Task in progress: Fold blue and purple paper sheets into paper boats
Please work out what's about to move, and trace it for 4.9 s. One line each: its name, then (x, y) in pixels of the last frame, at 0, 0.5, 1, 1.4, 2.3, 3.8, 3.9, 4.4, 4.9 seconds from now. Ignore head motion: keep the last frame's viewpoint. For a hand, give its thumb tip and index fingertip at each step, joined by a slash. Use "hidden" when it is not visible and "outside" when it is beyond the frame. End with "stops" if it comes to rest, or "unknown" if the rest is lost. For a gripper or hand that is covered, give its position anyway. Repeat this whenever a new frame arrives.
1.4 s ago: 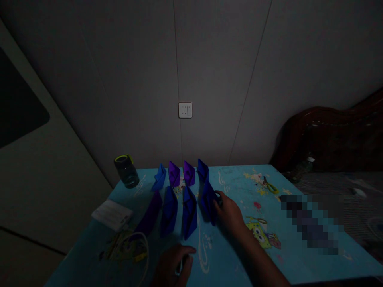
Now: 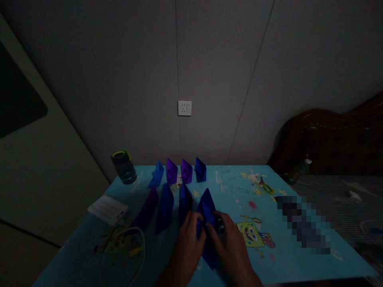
dark blue paper boat: (208, 223) (212, 227) (211, 227) (213, 227) (221, 228) (256, 238) (250, 238) (236, 233) (248, 222)
left hand: (200, 226)/(204, 222) (203, 228)/(210, 225) (200, 226)/(201, 222) (206, 228)/(206, 222) (200, 220)/(201, 217) (200, 226)/(206, 235) (199, 213)/(218, 230) (204, 197)/(206, 195) (197, 193)/(198, 187)
right hand: (211, 224)/(212, 214) (215, 227)/(213, 219) (221, 231)/(216, 221) (221, 232)/(219, 219) (244, 218)/(235, 214) (265, 200)/(260, 198) (259, 200)/(254, 198) (271, 217)/(254, 203) (278, 242)/(270, 251)

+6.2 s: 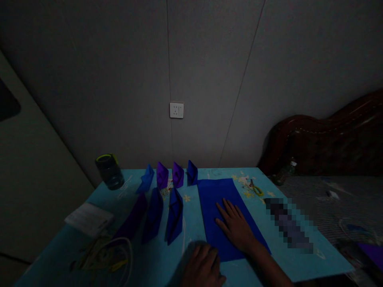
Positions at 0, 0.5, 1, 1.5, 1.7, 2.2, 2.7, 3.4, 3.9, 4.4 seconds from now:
dark blue paper boat: (175, 214) (175, 216) (189, 227) (185, 237) (191, 236) (198, 234) (191, 240) (196, 239) (204, 230) (229, 251)
left hand: (224, 281)/(222, 260) (176, 274)/(186, 271) (179, 237)/(181, 227) (179, 237)/(180, 230) (183, 236)/(184, 228) (187, 245)/(193, 234) (176, 236)/(177, 224) (166, 229)/(166, 220) (156, 226)/(155, 215) (163, 219)/(174, 208)
right hand: (217, 221)/(217, 205) (178, 218)/(177, 210) (198, 235)/(190, 231) (197, 251)/(189, 239) (201, 238)/(197, 227) (206, 233)/(201, 229) (201, 234)/(200, 226) (221, 217)/(216, 205) (238, 209)/(234, 200) (227, 208)/(220, 206)

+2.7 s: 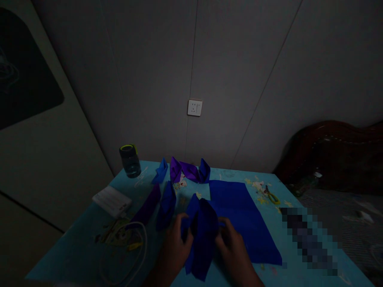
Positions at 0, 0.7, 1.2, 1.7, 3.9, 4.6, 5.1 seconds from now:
dark blue paper boat: (202, 235) (211, 236) (219, 228) (248, 253) (245, 236) (242, 217) (242, 217)
left hand: (188, 229)/(189, 218) (180, 220)/(179, 212) (171, 215)/(169, 206) (179, 210)/(188, 202) unknown
right hand: (213, 231)/(212, 224) (236, 218)/(229, 206) (253, 213)/(248, 203) (242, 210)/(233, 207) (265, 234)/(268, 221) (234, 231)/(235, 215) (206, 188)/(204, 180)

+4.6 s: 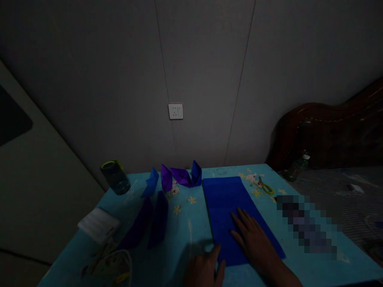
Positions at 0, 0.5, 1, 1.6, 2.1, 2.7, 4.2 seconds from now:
dark blue paper boat: (196, 174) (194, 174) (205, 182) (189, 228) (190, 234) (195, 235) (203, 233)
right hand: (231, 232)/(231, 215) (198, 191)/(195, 184) (209, 198)/(209, 198) (194, 255)/(191, 234) (191, 236)/(190, 222) (205, 228)/(199, 215) (234, 212)/(230, 208)

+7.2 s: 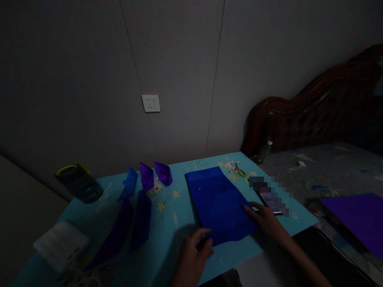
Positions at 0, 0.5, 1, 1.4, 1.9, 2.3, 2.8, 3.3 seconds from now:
dark blue paper boat: (141, 220) (141, 220) (141, 220) (140, 214) (170, 219) (182, 231) (175, 237) (180, 230)
left hand: (212, 240)/(212, 232) (205, 238)/(211, 231) (208, 241)/(212, 239) (143, 236)/(139, 226) (175, 254)/(183, 240) (168, 236)/(173, 228) (160, 248)/(168, 231) (167, 235)/(168, 224)
right hand: (243, 206)/(241, 207) (243, 209)/(247, 205) (226, 217)/(221, 202) (218, 219)/(211, 208) (178, 221)/(176, 208) (187, 222)/(187, 205) (184, 236)/(179, 218) (196, 224)/(192, 222)

